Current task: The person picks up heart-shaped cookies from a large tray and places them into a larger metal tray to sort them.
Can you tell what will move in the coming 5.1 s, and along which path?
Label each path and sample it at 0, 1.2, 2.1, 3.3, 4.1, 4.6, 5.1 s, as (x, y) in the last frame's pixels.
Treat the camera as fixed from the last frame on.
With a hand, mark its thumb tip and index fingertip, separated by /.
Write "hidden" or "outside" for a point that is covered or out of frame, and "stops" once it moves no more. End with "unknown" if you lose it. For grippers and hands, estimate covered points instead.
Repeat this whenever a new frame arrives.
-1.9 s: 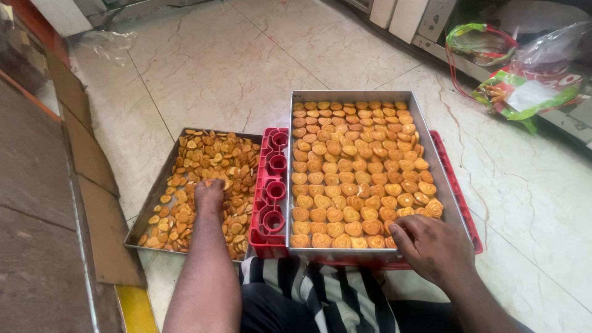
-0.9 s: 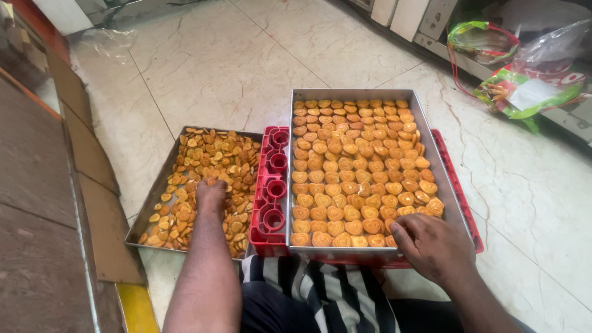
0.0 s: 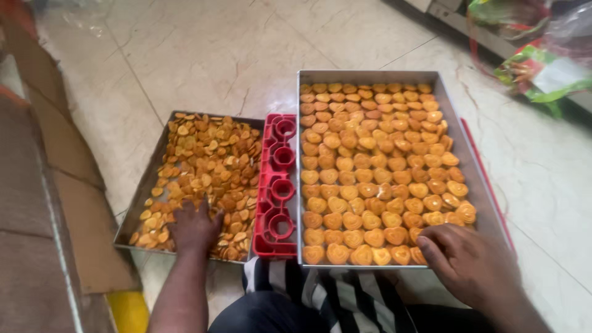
handful of heart-shaped cookies: hidden (195, 171) (316, 181) (255, 181) (325, 201) (314, 204) (303, 206)
left hand: (223, 213)/(203, 200) (193, 158)/(179, 151) (347, 184)/(337, 176) (236, 153)/(249, 154) (346, 200)/(336, 168) (339, 199)/(339, 193) (333, 187)/(333, 192)
right hand: (419, 240)/(424, 237) (418, 237)/(426, 242) (352, 210)/(354, 201) (317, 239)/(324, 234) (339, 223)/(339, 201) (348, 220)/(346, 197) (357, 207)/(353, 193)

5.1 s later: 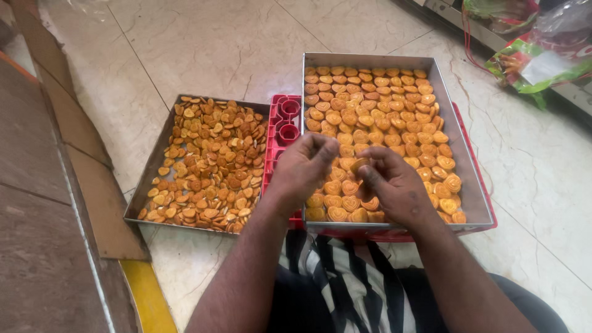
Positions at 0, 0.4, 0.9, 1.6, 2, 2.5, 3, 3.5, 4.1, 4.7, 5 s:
handful of heart-shaped cookies: (312, 164) (304, 166) (298, 157) hidden hidden (324, 166) (259, 137) (291, 150) (330, 166) (324, 170) (325, 170)
heart-shaped cookie: (359, 166) (338, 193) hidden hidden hidden hidden hidden hidden hidden hidden hidden
heart-shaped cookie: hidden hidden hidden (347, 162) (367, 167) (363, 149) hidden hidden hidden hidden hidden
left hand: (340, 144)/(339, 152) (310, 126)/(308, 136) (295, 128)/(295, 130) (356, 160)/(351, 159) (358, 161)/(355, 176) (325, 134)/(340, 147) (266, 121)/(270, 122) (371, 167)/(354, 149) (323, 128)/(335, 136) (307, 127)/(325, 136) (302, 129)/(327, 137)
right hand: (361, 166)/(357, 155) (347, 194)/(338, 181) (341, 201)/(336, 193) (353, 172)/(355, 149) (367, 179)/(368, 158) (364, 163)/(362, 141) (258, 119)/(255, 106) (362, 190)/(363, 161) (366, 194)/(364, 188) (358, 199)/(358, 195) (354, 196)/(356, 188)

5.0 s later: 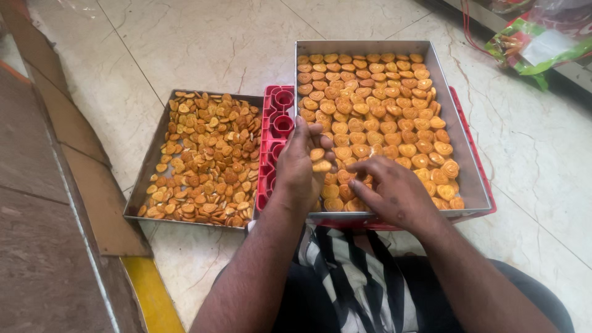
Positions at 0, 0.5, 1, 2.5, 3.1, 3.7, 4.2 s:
heart-shaped cookie: hidden (359, 161) (368, 185) hidden hidden hidden hidden
left hand: (296, 120)/(321, 128) (308, 123)/(330, 132) (311, 123)/(325, 132) (236, 167)/(213, 158) (243, 155)/(230, 152) (174, 129)/(173, 136) (166, 135)/(182, 132)
right hand: (351, 186)/(353, 178) (367, 164)/(368, 157) (376, 183)/(373, 174) (371, 179)/(375, 174) (377, 177)/(379, 173) (370, 179)/(371, 171) (367, 180)/(371, 175)

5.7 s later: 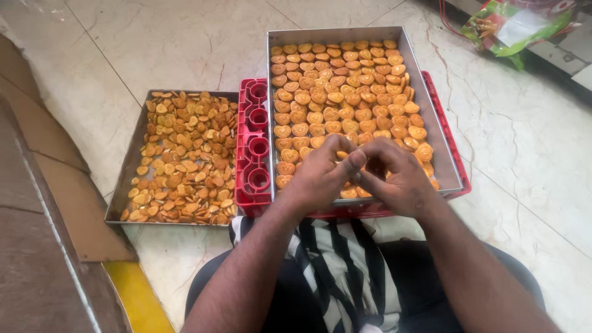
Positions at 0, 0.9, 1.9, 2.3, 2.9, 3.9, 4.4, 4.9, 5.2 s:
handful of heart-shaped cookies: hidden hidden (306, 151) (338, 164) (319, 153) (330, 154) (349, 176) (338, 167) (334, 165)
heart-shaped cookie: hidden hidden hidden hidden hidden hidden (371, 148) (371, 168) (361, 175)
left hand: (362, 154)/(354, 157) (432, 303)/(388, 245) (313, 135)/(321, 139) (321, 127)/(340, 143) (297, 115)/(318, 132) (308, 125)/(337, 137) (364, 143)/(362, 161) (341, 126)/(344, 144) (335, 126)/(338, 143)
right hand: (352, 176)/(355, 164) (369, 150)/(369, 144) (370, 158)/(367, 150) (342, 187)/(341, 166) (362, 180)/(358, 176) (360, 165)/(362, 151) (376, 154)/(378, 140) (379, 165)/(380, 157) (373, 186)/(370, 181)

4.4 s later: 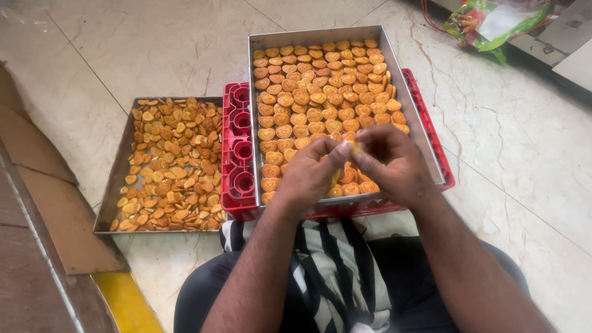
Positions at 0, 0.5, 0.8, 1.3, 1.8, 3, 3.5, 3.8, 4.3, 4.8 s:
handful of heart-shaped cookies: (333, 176) (322, 168) (318, 166) (319, 163) hidden (334, 158) (323, 160) (317, 161) (307, 163) (307, 160)
heart-shaped cookie: (353, 147) (356, 167) (347, 175) (344, 175) hidden hidden hidden hidden hidden hidden
left hand: (346, 143)/(346, 161) (322, 127)/(328, 144) (317, 127)/(322, 143) (307, 124)/(323, 140) (323, 128)/(335, 147) (353, 154)/(349, 155) (318, 131)/(317, 139) (315, 131)/(314, 139) (289, 120)/(310, 134) (275, 124)/(301, 134)
right hand: (358, 154)/(360, 139) (364, 164)/(365, 156) (359, 185)/(357, 180) (357, 186)/(355, 180) (333, 175)/(336, 162) (351, 157)/(351, 147) (357, 163)/(357, 159) (352, 164)/(350, 160) (352, 170)/(351, 164) (319, 190)/(316, 172)

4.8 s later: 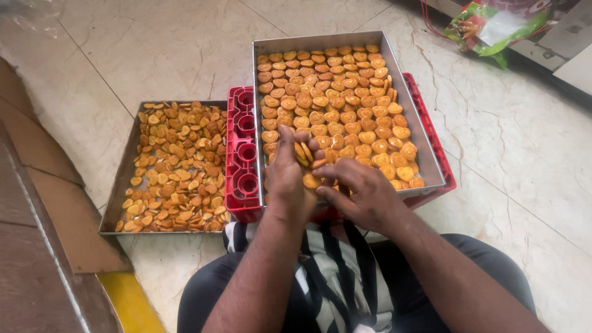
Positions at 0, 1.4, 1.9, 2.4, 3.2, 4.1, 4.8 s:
handful of heart-shaped cookies: (307, 162) (318, 163) (321, 160) (328, 162) (324, 157) (328, 158) (329, 174)
left hand: (276, 127)/(301, 137) (310, 131)/(319, 140) (307, 131)/(316, 139) (316, 133)/(323, 138) (319, 136)/(320, 135) (321, 135)/(325, 135) (332, 142)/(333, 144)
right hand: (319, 192)/(316, 173) (377, 181)/(375, 178) (377, 183)/(378, 183) (342, 171)/(341, 151) (374, 166)/(372, 161) (365, 169)/(366, 155) (346, 163)/(346, 155)

